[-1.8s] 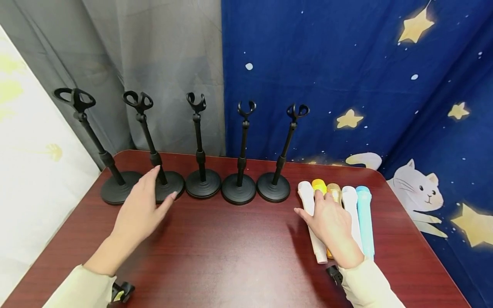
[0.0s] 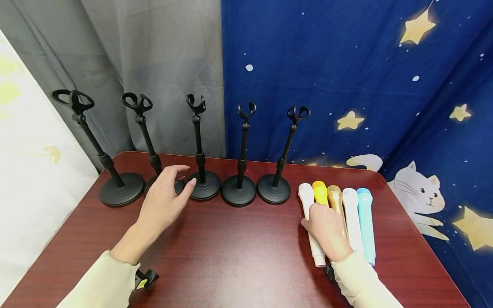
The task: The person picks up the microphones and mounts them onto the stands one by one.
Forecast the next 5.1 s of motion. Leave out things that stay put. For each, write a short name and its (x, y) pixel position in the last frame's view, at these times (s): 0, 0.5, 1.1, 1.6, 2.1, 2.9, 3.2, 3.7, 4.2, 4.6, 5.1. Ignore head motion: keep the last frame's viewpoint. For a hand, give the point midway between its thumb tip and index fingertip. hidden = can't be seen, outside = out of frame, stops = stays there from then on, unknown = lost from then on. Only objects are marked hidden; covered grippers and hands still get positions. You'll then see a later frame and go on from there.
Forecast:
pinkish-white microphone: (312, 224) (311, 225) (310, 221) (314, 214) (316, 208) (318, 213) (322, 215) (330, 212) (328, 210) (325, 198) (337, 191)
black microphone stand: (282, 162) (282, 162) (282, 162) (282, 162) (282, 162) (286, 161) (289, 170) (287, 180) (277, 194) (276, 199) (276, 200)
left hand: (186, 173) (208, 171) (263, 167) (277, 147) (279, 136) (292, 152) (296, 159) (293, 171) (285, 184) (284, 191) (284, 192)
right hand: (305, 222) (305, 220) (307, 214) (310, 206) (312, 201) (312, 207) (314, 207) (316, 211) (313, 207) (306, 194) (313, 185)

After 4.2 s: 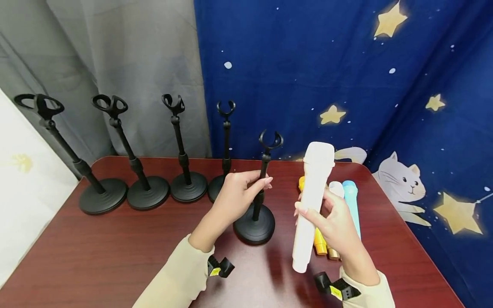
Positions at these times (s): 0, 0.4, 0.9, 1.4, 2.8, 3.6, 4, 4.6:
pinkish-white microphone: (310, 204) (306, 193) (317, 185) (331, 172) (284, 125) (273, 142) (273, 143) (274, 158)
black microphone stand: (260, 192) (260, 197) (260, 197) (261, 198) (254, 204) stops
left hand: (268, 182) (267, 188) (267, 189) (265, 194) (257, 201) stops
right hand: (296, 202) (288, 189) (294, 180) (311, 170) (261, 123) (243, 147) (240, 140) (244, 144)

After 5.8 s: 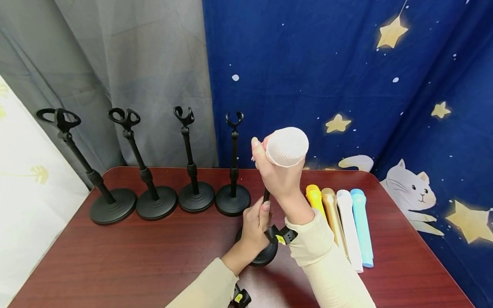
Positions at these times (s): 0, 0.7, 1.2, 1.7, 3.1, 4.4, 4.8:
pinkish-white microphone: (281, 151) (277, 143) (270, 145) (271, 144) (272, 144) (265, 181) (265, 181)
black microphone stand: (264, 213) (264, 212) (260, 209) (260, 209) (259, 210) (257, 221) (258, 221)
right hand: (253, 147) (263, 152) (252, 221) (246, 244) stops

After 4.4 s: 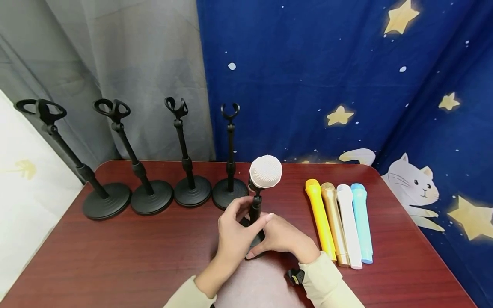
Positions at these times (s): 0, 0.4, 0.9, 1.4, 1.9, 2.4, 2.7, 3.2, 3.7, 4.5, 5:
pinkish-white microphone: (263, 176) (263, 176) (263, 176) (263, 176) (263, 176) (263, 176) (263, 176) (263, 177) (263, 178) (283, 161) (285, 142)
black microphone stand: (254, 218) (255, 218) (255, 217) (255, 217) (254, 217) (255, 216) (256, 216) (254, 217) (253, 219) (269, 204) (273, 183)
left hand: (259, 206) (258, 207) (257, 207) (257, 210) (259, 211) (258, 207) (259, 206) (259, 211) (242, 241) (258, 227) (265, 211)
right hand: (243, 240) (244, 240) (242, 239) (242, 240) (243, 239) (242, 238) (241, 239) (241, 238) (244, 242) (262, 234) (267, 214)

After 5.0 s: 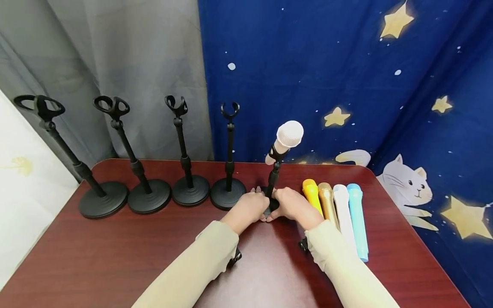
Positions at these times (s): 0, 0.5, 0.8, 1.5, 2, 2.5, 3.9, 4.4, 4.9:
pinkish-white microphone: (283, 142) (284, 132) stops
black microphone stand: (271, 182) (273, 172) stops
black microphone stand: (230, 165) (230, 165) (230, 165) (230, 165) (230, 165) (230, 164) (234, 167) (250, 181) (270, 200)
yellow microphone: (314, 202) (314, 202) (314, 202) (314, 202) (314, 202) (322, 215) (326, 203) (331, 195) (339, 187)
left hand: (262, 210) (263, 195) (262, 193) (226, 165) (222, 153) (228, 162) (232, 167) (251, 185) (270, 207)
right hand: (265, 214) (266, 199) (265, 197) (305, 192) (310, 206) (310, 208) (313, 201) (311, 191) (309, 189)

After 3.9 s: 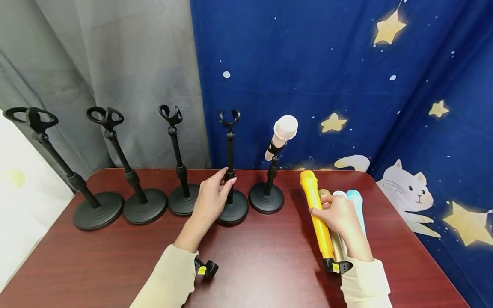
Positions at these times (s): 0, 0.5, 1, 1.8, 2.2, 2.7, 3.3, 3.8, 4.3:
black microphone stand: (230, 175) (246, 189) (267, 208) (273, 217) stops
yellow microphone: (318, 215) (319, 207) (319, 203) (321, 200) (324, 204) (343, 193) (353, 169) (311, 163) (288, 173)
left hand: (229, 174) (247, 193) (267, 215) (276, 226) (276, 226) (276, 227) (272, 230) (278, 224) (276, 224)
right hand: (312, 208) (309, 198) (307, 196) (302, 195) (303, 200) (313, 188) (316, 162) (284, 150) (261, 163)

